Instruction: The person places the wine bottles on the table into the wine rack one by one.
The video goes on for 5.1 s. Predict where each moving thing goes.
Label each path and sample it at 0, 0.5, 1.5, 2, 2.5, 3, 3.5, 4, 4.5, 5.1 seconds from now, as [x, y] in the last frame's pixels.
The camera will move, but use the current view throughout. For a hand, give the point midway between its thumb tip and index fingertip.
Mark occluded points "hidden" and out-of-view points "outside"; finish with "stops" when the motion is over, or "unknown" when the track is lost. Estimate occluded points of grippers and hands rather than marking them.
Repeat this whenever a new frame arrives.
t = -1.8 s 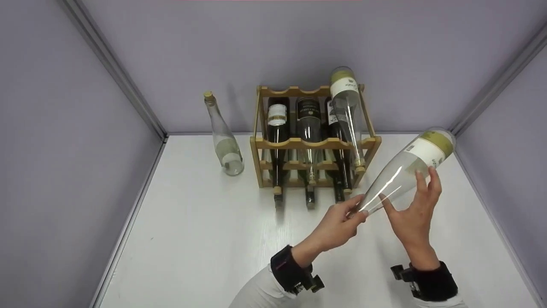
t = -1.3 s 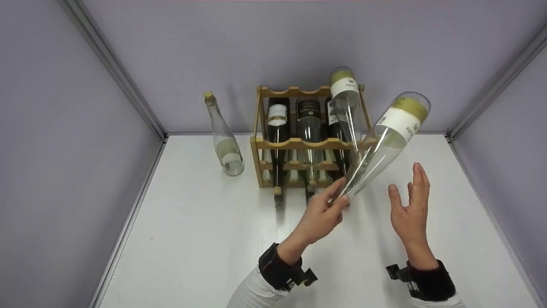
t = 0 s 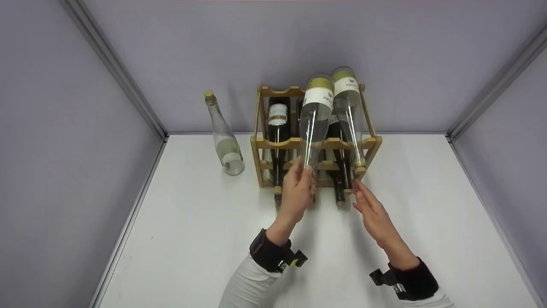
left hand: [308, 160] [310, 146] [309, 138] [309, 136] [307, 133] [308, 134] [308, 134] [307, 134] [308, 136] [290, 146]
right hand: [355, 186] [345, 181] [340, 176] [340, 176] [337, 176] [337, 176] [335, 176] [331, 177] [327, 179] [314, 188]

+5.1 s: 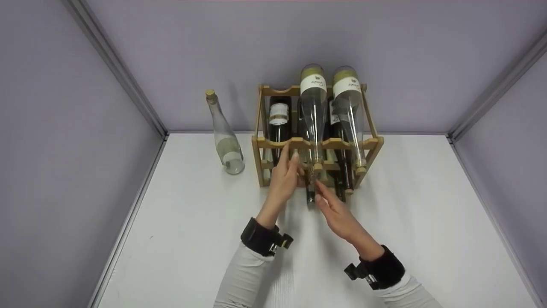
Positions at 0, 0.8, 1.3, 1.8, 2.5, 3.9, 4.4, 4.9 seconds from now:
clear wine bottle with white and gold label: [226, 138] [226, 138] [226, 138] [226, 138] [226, 137] [229, 150] [240, 162] [241, 168]
left hand: [292, 146] [242, 161] [225, 162] [220, 146] [222, 132] [232, 146] [242, 159] [246, 167]
right hand: [315, 188] [295, 201] [289, 202] [280, 200] [275, 195] [271, 188] [271, 187] [267, 187]

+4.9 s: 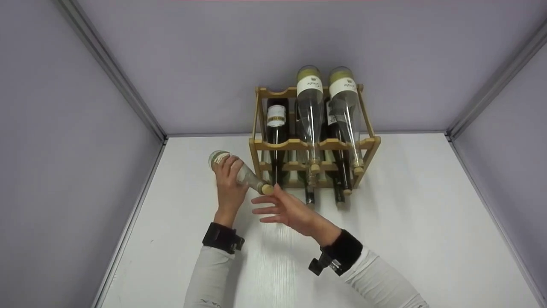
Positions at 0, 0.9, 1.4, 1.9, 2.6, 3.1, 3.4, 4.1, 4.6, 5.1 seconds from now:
clear wine bottle with white and gold label: [238, 171] [244, 176] [243, 178] [239, 176] [242, 153] [260, 130] [270, 126] [275, 121] stops
left hand: [244, 169] [252, 179] [251, 180] [248, 180] [243, 182] [247, 183] [251, 184] [257, 188] stops
right hand: [264, 189] [266, 205] [265, 210] [263, 212] [266, 195] [276, 182] [277, 174] [275, 164] [271, 166] [272, 160]

